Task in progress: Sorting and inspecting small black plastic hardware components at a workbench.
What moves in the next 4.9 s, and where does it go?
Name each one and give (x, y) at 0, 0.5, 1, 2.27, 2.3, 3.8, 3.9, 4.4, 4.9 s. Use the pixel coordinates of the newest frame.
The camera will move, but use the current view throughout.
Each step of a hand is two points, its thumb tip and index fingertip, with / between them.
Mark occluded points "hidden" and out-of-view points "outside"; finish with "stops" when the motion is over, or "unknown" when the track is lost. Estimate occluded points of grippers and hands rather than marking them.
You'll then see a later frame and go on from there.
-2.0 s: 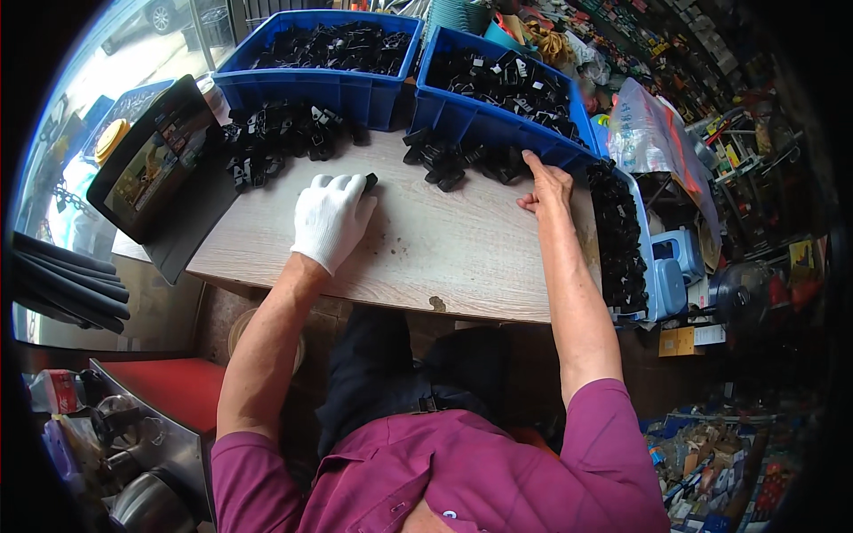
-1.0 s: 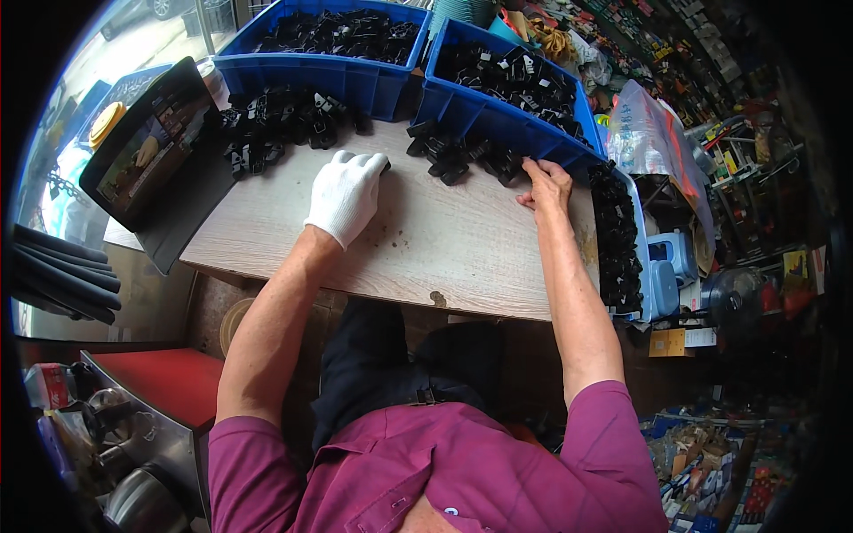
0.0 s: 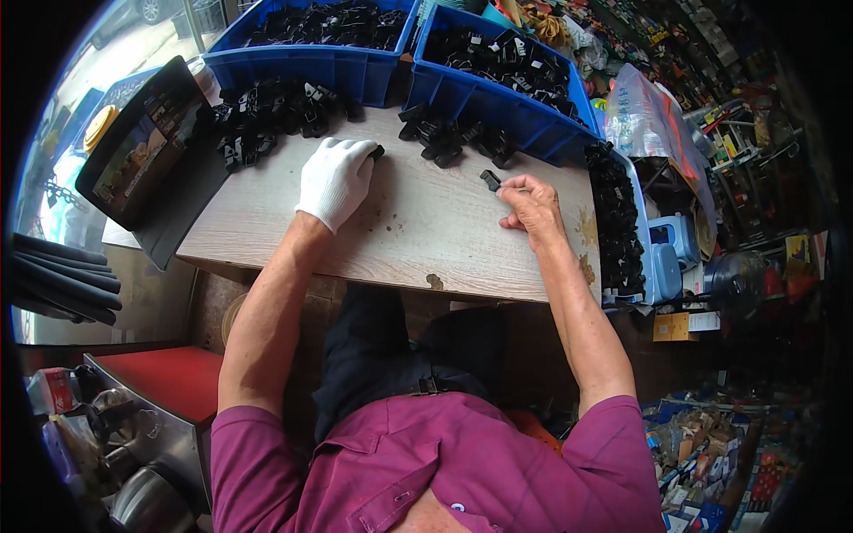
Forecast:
small black plastic clip part: (377, 152) (379, 159) (460, 195) (468, 199) (468, 200) (480, 186) (484, 184) hidden hidden
small black plastic clip part: (490, 180) (480, 187) (469, 200) (473, 202) (473, 203) (482, 188) (487, 186) hidden hidden
small black plastic clip part: hidden hidden hidden hidden hidden hidden hidden (382, 166) (416, 185)
left hand: (367, 157)/(372, 147) (370, 163)/(376, 149) (444, 193)/(459, 181) (456, 196)/(472, 190) (456, 197)/(471, 190) (321, 133)/(319, 128) (326, 136)/(324, 132) (371, 164)/(368, 165) (403, 191)/(405, 187)
right hand: (500, 188)/(501, 188) (483, 200)/(493, 187) (475, 211)/(476, 197) (476, 207)/(472, 195) (476, 208)/(472, 195) (479, 199)/(486, 195) (484, 195)/(490, 193) (585, 173)/(587, 181) (496, 146)/(511, 143)

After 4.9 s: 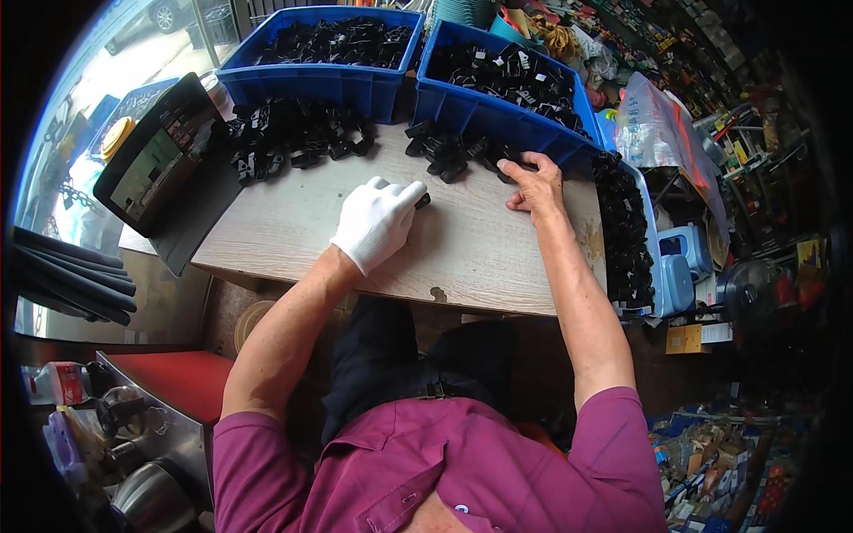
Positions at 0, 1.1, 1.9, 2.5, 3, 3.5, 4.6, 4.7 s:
small black plastic clip part: (422, 200) (461, 178) (448, 207) (451, 215) (450, 204) (578, 198) hidden hidden
small black plastic clip part: (508, 173) (467, 189) (455, 208) (458, 214) (454, 205) (580, 200) hidden hidden
small black plastic clip part: hidden hidden hidden hidden hidden (402, 173) (429, 196) (430, 197)
small black plastic clip part: hidden hidden hidden hidden (510, 171) (510, 171) (503, 186) (498, 187)
left hand: (409, 205)/(412, 202) (452, 189)/(458, 172) (432, 209)/(447, 200) (427, 225)/(444, 210) (364, 154)/(366, 147) (390, 188)/(398, 182) (408, 205)/(417, 196) (410, 207)/(418, 197)
right hand: (501, 160)/(518, 156) (459, 199)/(461, 190) (447, 220)/(446, 202) (445, 224)/(442, 208) (450, 214)/(459, 207) (576, 190)/(581, 191) (507, 189)/(513, 186) (506, 192)/(512, 188)

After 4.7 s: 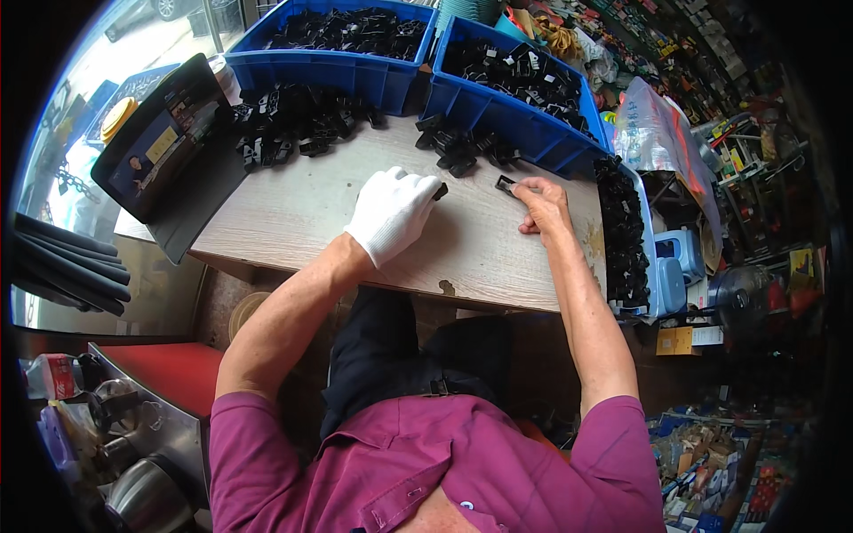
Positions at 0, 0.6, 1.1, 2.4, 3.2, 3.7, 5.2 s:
small black plastic clip part: (440, 191) (482, 199) (494, 212) hidden hidden hidden hidden
small black plastic clip part: (505, 184) (489, 207) (498, 214) hidden hidden hidden hidden
small black plastic clip part: hidden (373, 199) (373, 199) (383, 185) (390, 169) (399, 173) (485, 211)
small black plastic clip part: hidden hidden hidden hidden (521, 159) (507, 175) (490, 213)
left hand: (420, 199)/(428, 190) (464, 200)/(480, 189) (473, 215)/(492, 204) (380, 194)/(379, 175) (381, 172)/(382, 164) (389, 180)/(396, 165) (463, 223)/(478, 205)
right hand: (513, 189)/(518, 186) (489, 215)/(492, 202) (496, 222)/(492, 207) (596, 196)/(604, 198) (500, 164)/(513, 144) (499, 183)/(506, 176) (480, 221)/(476, 208)

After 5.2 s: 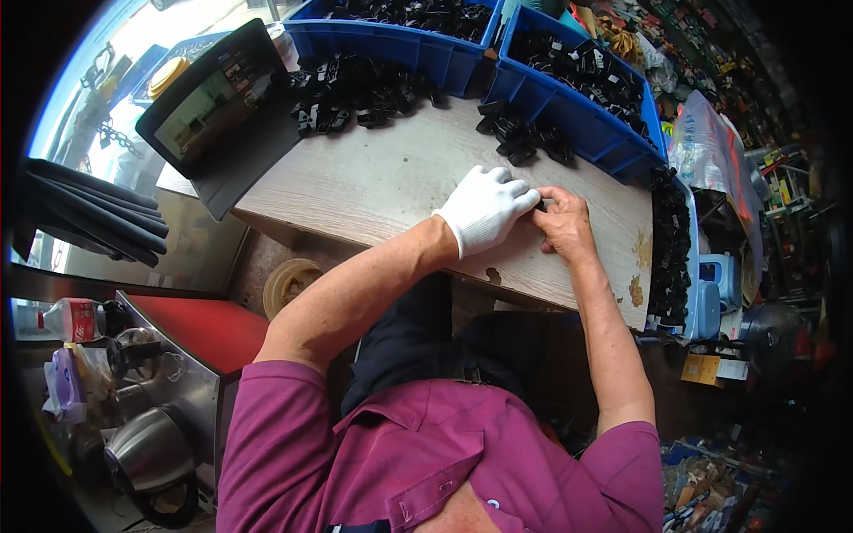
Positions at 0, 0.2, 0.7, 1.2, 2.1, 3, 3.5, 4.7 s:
small black plastic clip part: (538, 204) (538, 206) (588, 202) hidden hidden hidden hidden hidden
small black plastic clip part: (542, 207) (540, 209) (589, 205) hidden hidden hidden hidden hidden
small black plastic clip part: hidden hidden hidden (417, 132) (437, 130) (455, 149) (481, 161) (519, 189)
small black plastic clip part: hidden hidden hidden hidden (566, 166) (536, 178) (523, 184) (523, 193)
left hand: (515, 213)/(532, 197) (513, 214)/(529, 200) (382, 130)/(373, 116) (414, 153)/(420, 151) (436, 149)/(438, 143) (441, 156)/(449, 144) (468, 167)/(479, 149) (470, 156)/(486, 137)
right hand: (532, 213)/(529, 199) (528, 212)/(528, 200) (588, 209)/(591, 212) (616, 191)/(617, 195) (558, 172)/(563, 180) (533, 192)/(541, 185) (523, 198)/(530, 187) (518, 203)/(525, 194)

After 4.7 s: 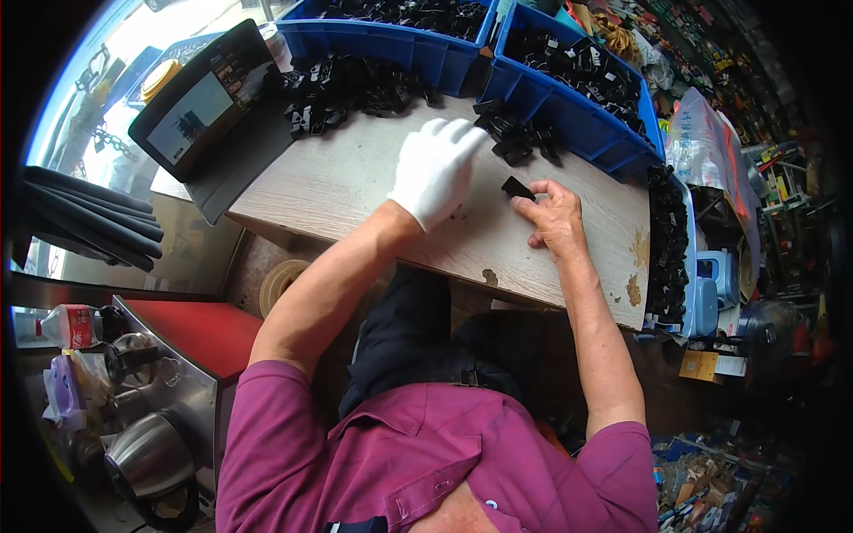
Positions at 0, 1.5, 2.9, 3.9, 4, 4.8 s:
small black plastic clip part: hidden (447, 146) (539, 211) (555, 206) (561, 203) hidden
small black plastic clip part: hidden (556, 153) (545, 214) (557, 209) (563, 206) hidden
left hand: (466, 155)/(482, 136) (437, 150)/(440, 147) (522, 209)/(543, 202) (452, 118)/(451, 110) (444, 118)/(441, 112) (446, 156)/(447, 148)
right hand: (516, 202)/(522, 193) (542, 154)/(556, 151) (533, 218)/(533, 206) (558, 216)/(565, 213) (565, 214)/(572, 213) (595, 183)/(603, 179)

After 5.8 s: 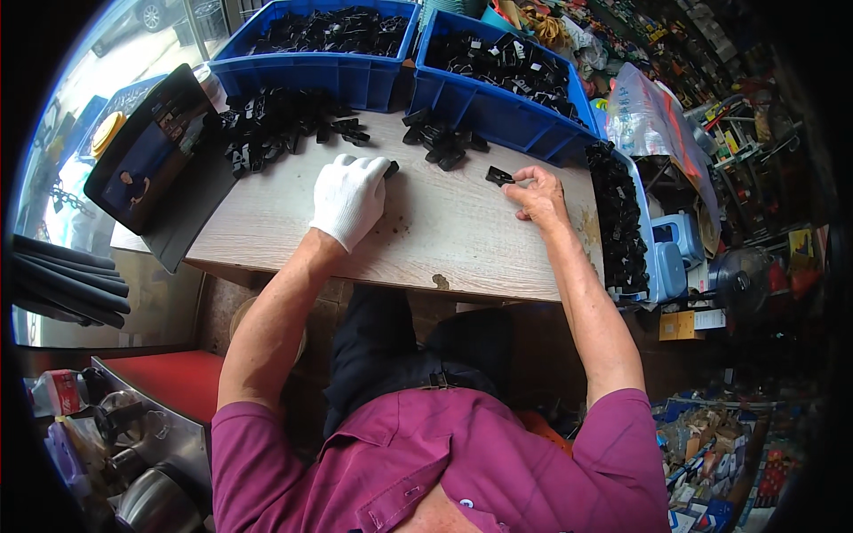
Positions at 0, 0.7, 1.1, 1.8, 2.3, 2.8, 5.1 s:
small black plastic clip part: (498, 176) (472, 199) (483, 201) (484, 200) (490, 200) (480, 196) hidden
small black plastic clip part: (391, 168) (465, 190) (477, 202) (480, 202) (484, 205) (471, 197) hidden
small black plastic clip part: hidden hidden (478, 144) (478, 144) (478, 144) (478, 144) (468, 198)
left hand: (378, 174)/(382, 168) (446, 192)/(461, 180) (460, 201)/(484, 192) (471, 197)/(485, 194) (463, 209)/(483, 198) (376, 153)/(389, 133) (443, 197)/(463, 185)
right hand: (502, 188)/(510, 179) (476, 210)/(479, 198) (477, 210)/(479, 197) (480, 215)/(481, 202) (481, 216)/(478, 202) (475, 209)/(482, 201) (456, 209)/(462, 202)

